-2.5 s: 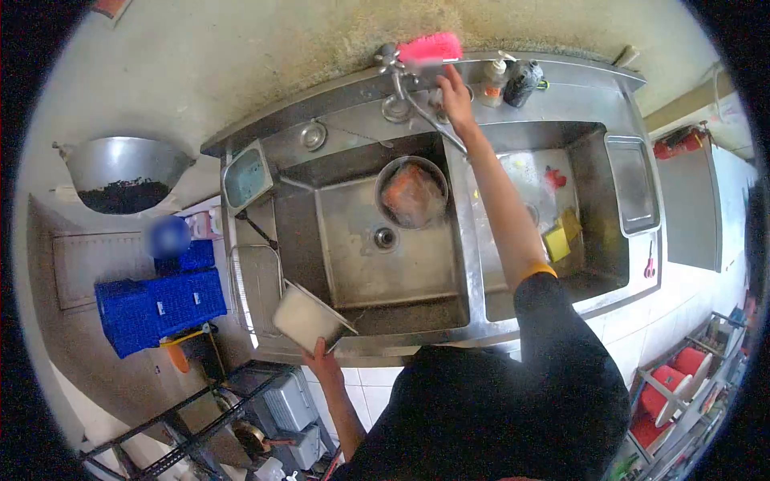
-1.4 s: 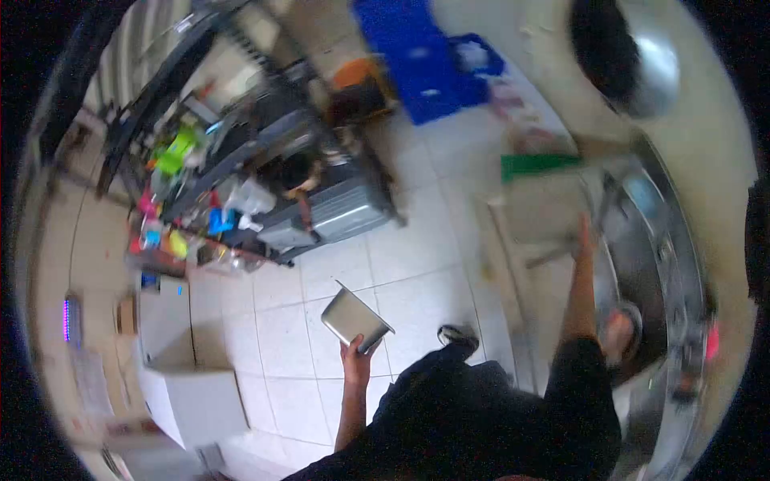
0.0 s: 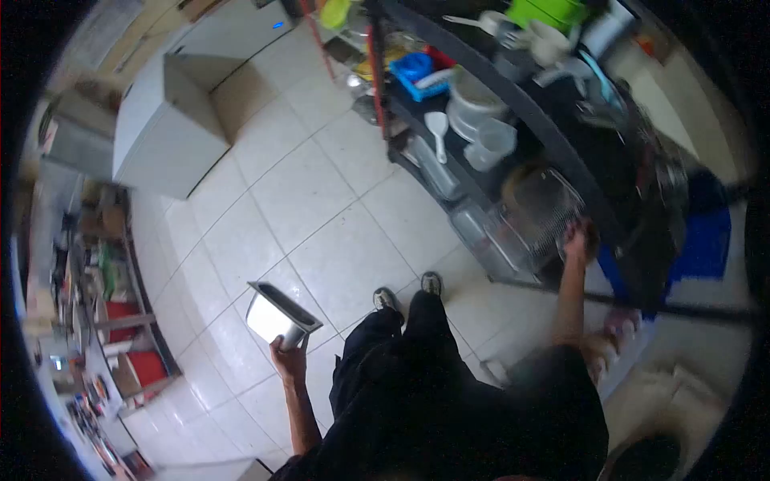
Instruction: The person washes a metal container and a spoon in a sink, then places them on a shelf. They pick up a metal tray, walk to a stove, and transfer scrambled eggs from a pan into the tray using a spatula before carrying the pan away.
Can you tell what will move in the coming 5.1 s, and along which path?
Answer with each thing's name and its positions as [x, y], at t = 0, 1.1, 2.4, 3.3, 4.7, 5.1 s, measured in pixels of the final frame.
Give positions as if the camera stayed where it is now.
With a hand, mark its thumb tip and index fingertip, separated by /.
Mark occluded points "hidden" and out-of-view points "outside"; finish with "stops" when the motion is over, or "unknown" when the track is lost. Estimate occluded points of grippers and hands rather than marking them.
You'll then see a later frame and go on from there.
small deep steel container: [282, 315] [356, 207] [416, 237] outside outside outside
wire fry basket: [543, 210] [529, 180] [545, 251] stops
left hand: [280, 339]/[287, 329] [337, 228]/[357, 220] [387, 210]/[400, 224] outside outside outside
right hand: [586, 220]/[578, 216] [552, 177]/[556, 176] [355, 414]/[354, 412] outside outside outside

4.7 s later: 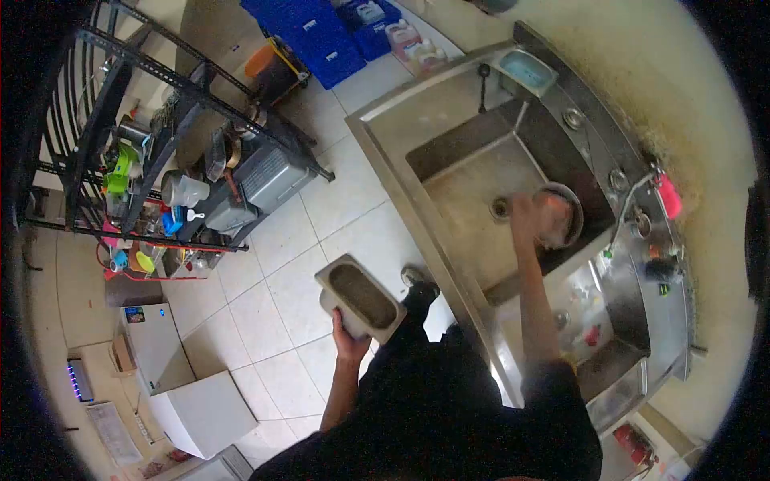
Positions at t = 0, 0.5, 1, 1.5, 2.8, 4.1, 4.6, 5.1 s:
small deep steel container: [360, 298] [258, 291] [155, 159] [179, 97] [185, 106] stops
black long-handled spoon: [484, 87] [490, 85] [369, 98] hidden hidden [209, 307] [223, 328] [156, 287]
shallow steel tray: [618, 398] hidden hidden hidden [605, 399] [212, 175] [205, 175] [194, 173]
left hand: [333, 308]/[354, 293] [239, 302]/[248, 289] [146, 162]/[149, 163] [180, 94]/[168, 101] [262, 261]/[266, 258] [230, 314]/[237, 311] [243, 326]/[246, 321] [173, 295]/[178, 295]
right hand: [516, 196]/[516, 200] [492, 118]/[492, 109] [379, 115]/[382, 111] [330, 116]/[331, 113] [586, 388]/[595, 389] [225, 160]/[228, 160] [204, 168]/[203, 161] [188, 207]/[186, 191]

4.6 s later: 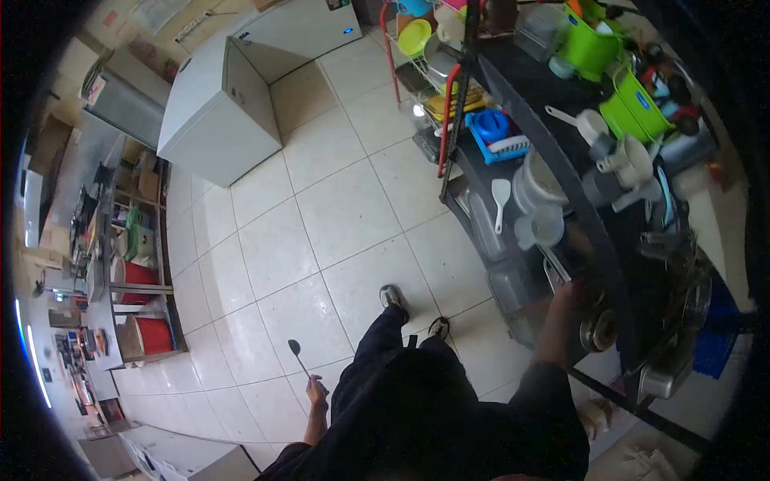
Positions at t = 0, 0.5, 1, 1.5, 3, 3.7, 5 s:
black long-handled spoon: [301, 361] [336, 188] [532, 77] hidden hidden hidden hidden
left hand: [314, 372]/[321, 375] [330, 220]/[333, 232] [535, 82]/[537, 74] [508, 212]/[524, 203] [190, 399]/[196, 397] [156, 407]/[161, 408] [124, 401]/[125, 400]
right hand: [571, 278]/[583, 276] [511, 230]/[542, 235] [531, 224]/[561, 237] [389, 320]/[400, 325] [187, 328]/[193, 325] [133, 385]/[136, 385] [115, 380]/[117, 380]

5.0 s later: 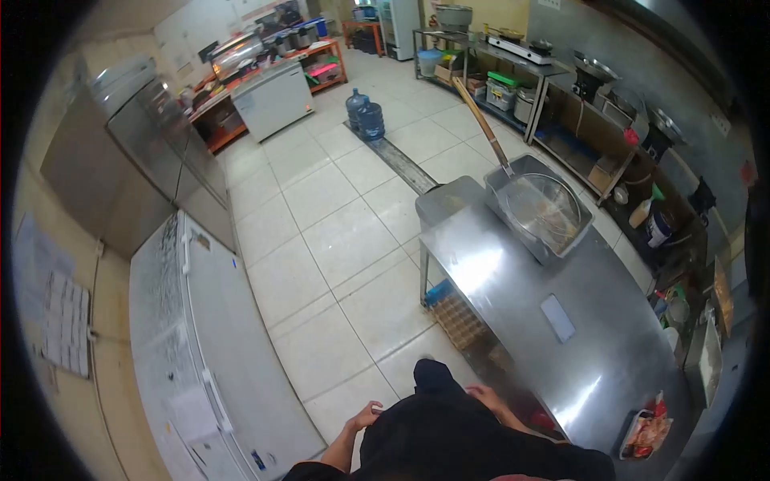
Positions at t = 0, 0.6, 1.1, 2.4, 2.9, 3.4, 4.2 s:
left hand: [384, 415]/[382, 402] [377, 331]/[382, 322] [445, 420]/[442, 415] unknown
right hand: [470, 388]/[468, 386] [425, 385]/[429, 382] outside unknown

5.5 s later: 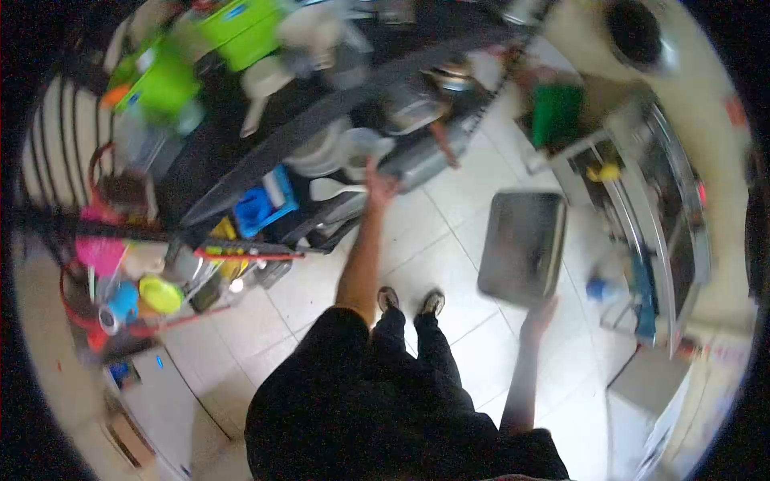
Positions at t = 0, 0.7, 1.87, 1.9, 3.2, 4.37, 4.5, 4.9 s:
shallow steel tray: [522, 248] [560, 456] outside outside outside outside outside outside
left hand: [376, 162]/[380, 157] [565, 452]/[556, 450] [626, 480]/[622, 480] [627, 479]/[623, 480] outside unknown
right hand: [544, 301]/[552, 293] [546, 474]/[551, 474] outside outside outside outside outside outside

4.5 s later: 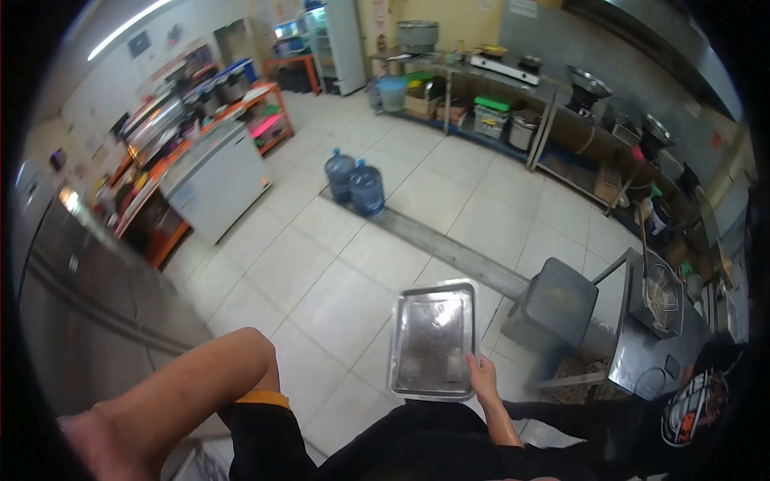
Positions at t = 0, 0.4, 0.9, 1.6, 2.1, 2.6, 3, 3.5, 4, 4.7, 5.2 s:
shallow steel tray: [433, 340] [444, 217] [452, 153] [466, 82] [475, 73] [483, 57] stops
frying pan of scrambled eggs: [492, 51] [492, 51] [492, 51] [492, 51] [492, 51] [486, 48] [483, 45] [472, 39] stops
pale spatula: hidden hidden hidden [496, 55] [496, 55] [496, 55] [491, 56] [474, 58] [482, 61] [479, 65] [479, 69]
right hand: [470, 354]/[469, 358] [466, 225]/[465, 235] [463, 146]/[461, 150] [462, 74]/[464, 78] [467, 66]/[470, 71] [488, 43]/[490, 42] [492, 48]/[492, 47] [483, 49]/[482, 49] [491, 48]/[490, 50] [485, 54]/[483, 54] [484, 58]/[482, 59]

